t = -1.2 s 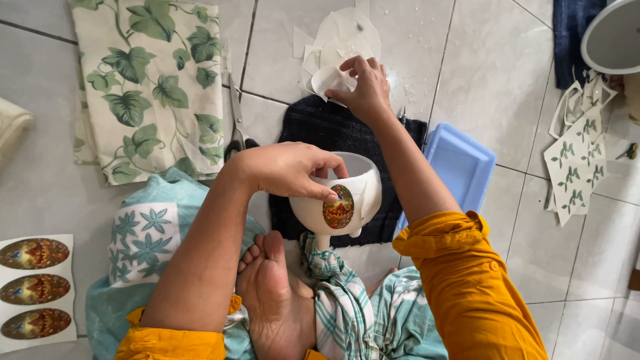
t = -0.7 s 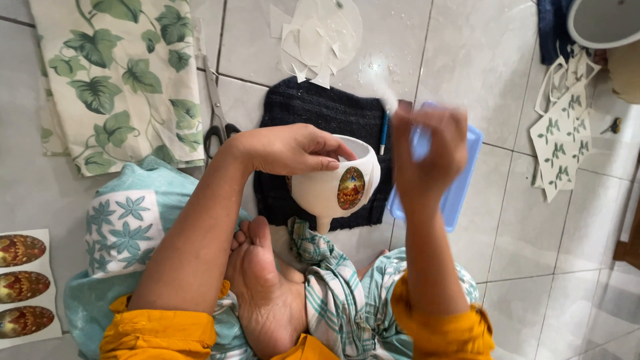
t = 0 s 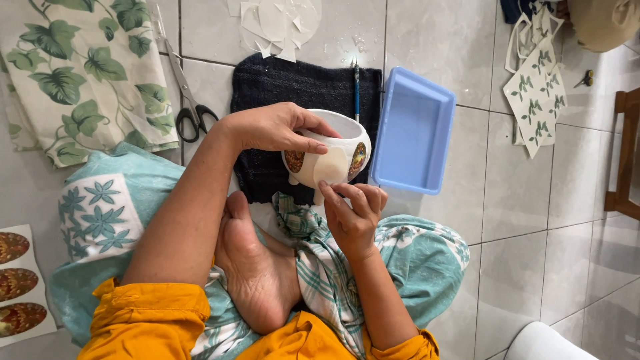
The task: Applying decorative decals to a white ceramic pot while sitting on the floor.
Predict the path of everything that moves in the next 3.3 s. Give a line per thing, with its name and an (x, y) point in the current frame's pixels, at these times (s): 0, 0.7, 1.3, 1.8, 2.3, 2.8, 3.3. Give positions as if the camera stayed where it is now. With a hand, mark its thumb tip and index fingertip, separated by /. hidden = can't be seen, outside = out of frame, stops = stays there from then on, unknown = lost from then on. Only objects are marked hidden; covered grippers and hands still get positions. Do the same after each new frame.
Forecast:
white footed ceramic pot with oval decals: (327, 153) (331, 152) (317, 148) (309, 150) (318, 158) (344, 168) (346, 154)
oval white backing paper: (331, 168) (329, 165) (296, 153) hidden hidden hidden hidden
left hand: (327, 156)/(334, 142) (328, 160)/(337, 144) (292, 141)/(298, 121) (277, 151)/(280, 138) (285, 163)/(287, 150) (341, 170)/(350, 150) (336, 152)/(337, 147)
right hand: (328, 190)/(320, 187) (325, 188)/(315, 182) (338, 179)/(362, 165) (323, 181)/(334, 167) (331, 187)/(341, 178) (381, 164)/(372, 151) (330, 184)/(354, 158)

